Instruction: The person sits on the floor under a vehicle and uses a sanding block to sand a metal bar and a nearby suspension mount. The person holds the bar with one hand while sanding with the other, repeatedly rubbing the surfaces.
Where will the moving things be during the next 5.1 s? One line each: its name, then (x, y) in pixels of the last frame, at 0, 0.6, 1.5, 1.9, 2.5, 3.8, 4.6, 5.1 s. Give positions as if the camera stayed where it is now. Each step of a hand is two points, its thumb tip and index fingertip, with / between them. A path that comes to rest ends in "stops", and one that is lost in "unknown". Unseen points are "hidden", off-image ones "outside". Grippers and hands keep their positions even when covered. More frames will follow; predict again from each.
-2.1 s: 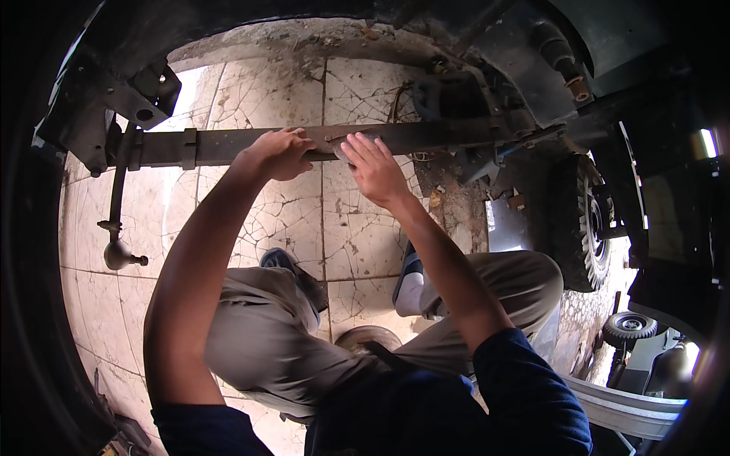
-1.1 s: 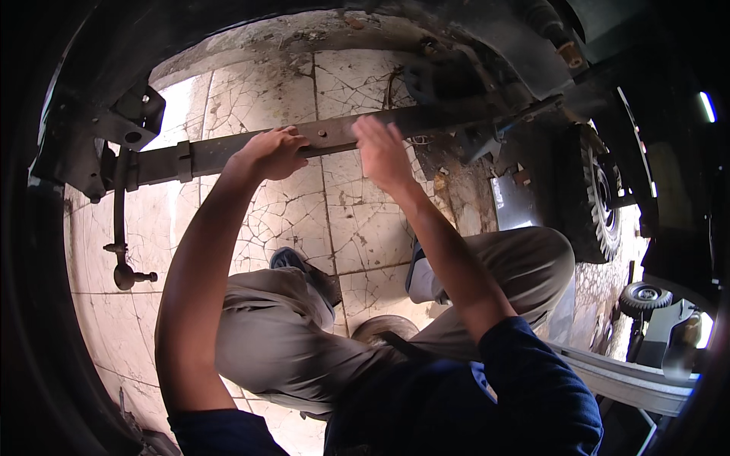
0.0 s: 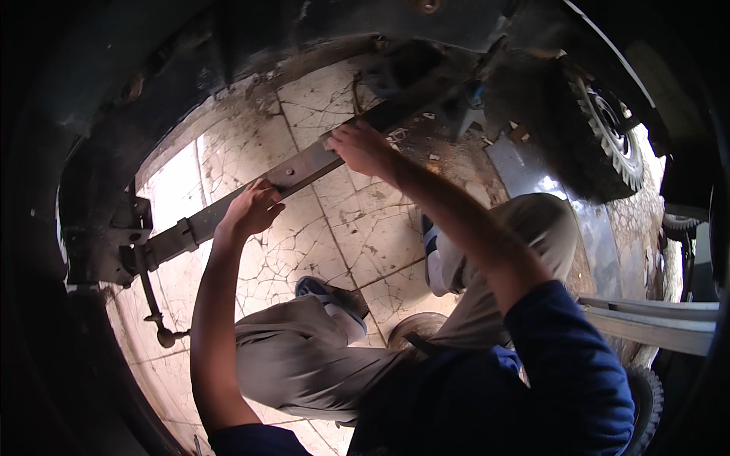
reddish-brown sandpaper sheet: (331, 144) (420, 103) (459, 9) (482, 27) (477, 19) (473, 23) (464, 40) (470, 38)
left hand: (280, 209)/(276, 202) (284, 205)/(281, 204) (287, 194)/(286, 170) (285, 199)/(284, 171) stops
right hand: (337, 152)/(332, 144) (417, 104)/(398, 98) (469, 19)/outside (489, 33)/(467, 8) (485, 31)/(465, 6) (503, 23)/outside (492, 28)/outside (496, 27)/outside

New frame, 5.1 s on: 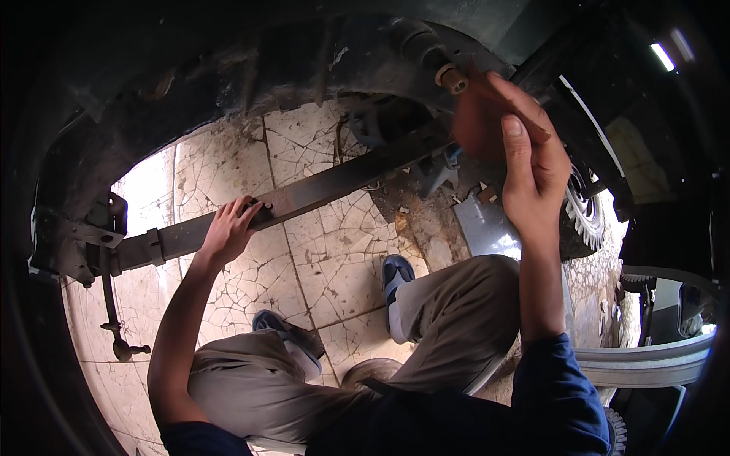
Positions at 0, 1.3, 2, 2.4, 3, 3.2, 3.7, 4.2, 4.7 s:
reddish-brown sandpaper sheet: (484, 122) (498, 103) (486, 105) (477, 108) (486, 103) stops
right hand: (508, 116)/(492, 79) (510, 110)/(496, 77) (492, 111)/(477, 82) (491, 112)/(477, 81) (491, 110)/(476, 79) (490, 108)/(474, 77) (487, 106)/(471, 78) stops

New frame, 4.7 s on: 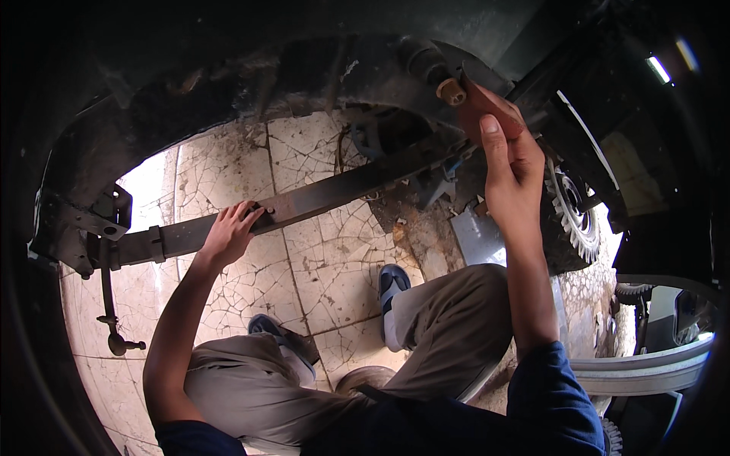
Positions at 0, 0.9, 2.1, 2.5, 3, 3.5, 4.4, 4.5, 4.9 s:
left hand: (250, 236)/(261, 209) (249, 237)/(260, 209) (249, 237)/(259, 210) (249, 236)/(259, 209) (252, 235)/(262, 208) (253, 235)/(248, 195) (247, 241)/(242, 203) stops

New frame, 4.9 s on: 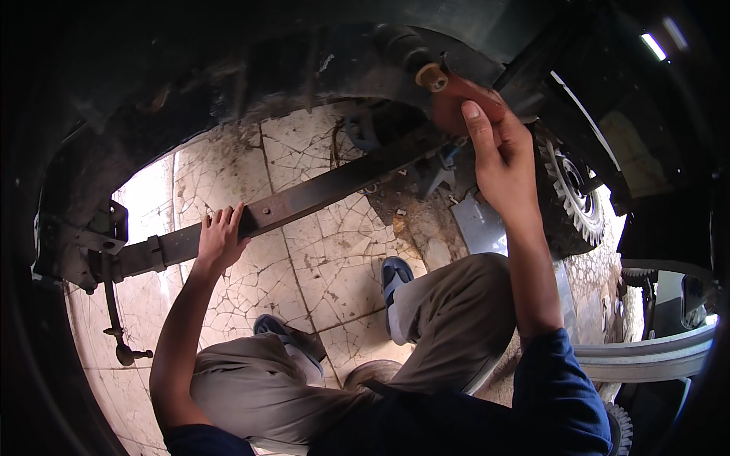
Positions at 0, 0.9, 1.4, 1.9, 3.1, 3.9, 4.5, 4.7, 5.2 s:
right hand: (470, 106)/(455, 86) (473, 105)/(457, 92) (477, 107)/(460, 98) (478, 107)/(462, 99) (470, 109)/(456, 100) (472, 107)/(463, 67) (472, 108)/(452, 75) stops

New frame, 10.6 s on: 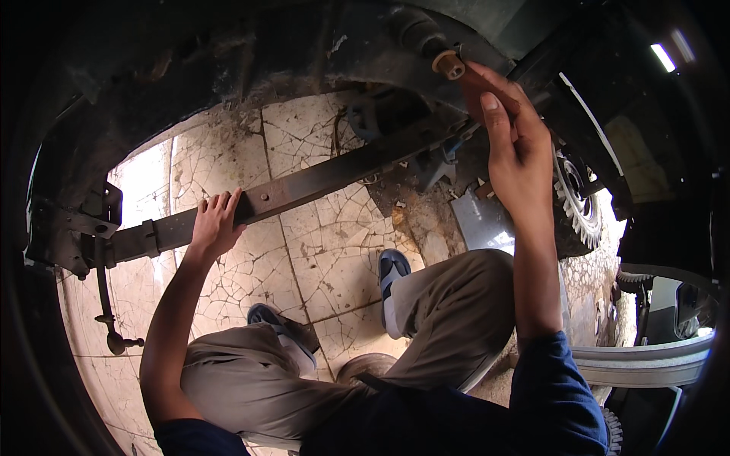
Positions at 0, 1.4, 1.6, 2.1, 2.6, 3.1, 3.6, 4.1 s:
right hand: (491, 97)/(474, 68) (502, 96)/(489, 66) (501, 94)/(487, 65) (500, 96)/(485, 68) (506, 97)/(494, 69) (502, 100)/(490, 73) (486, 97)/(479, 57) (482, 106)/(463, 62)

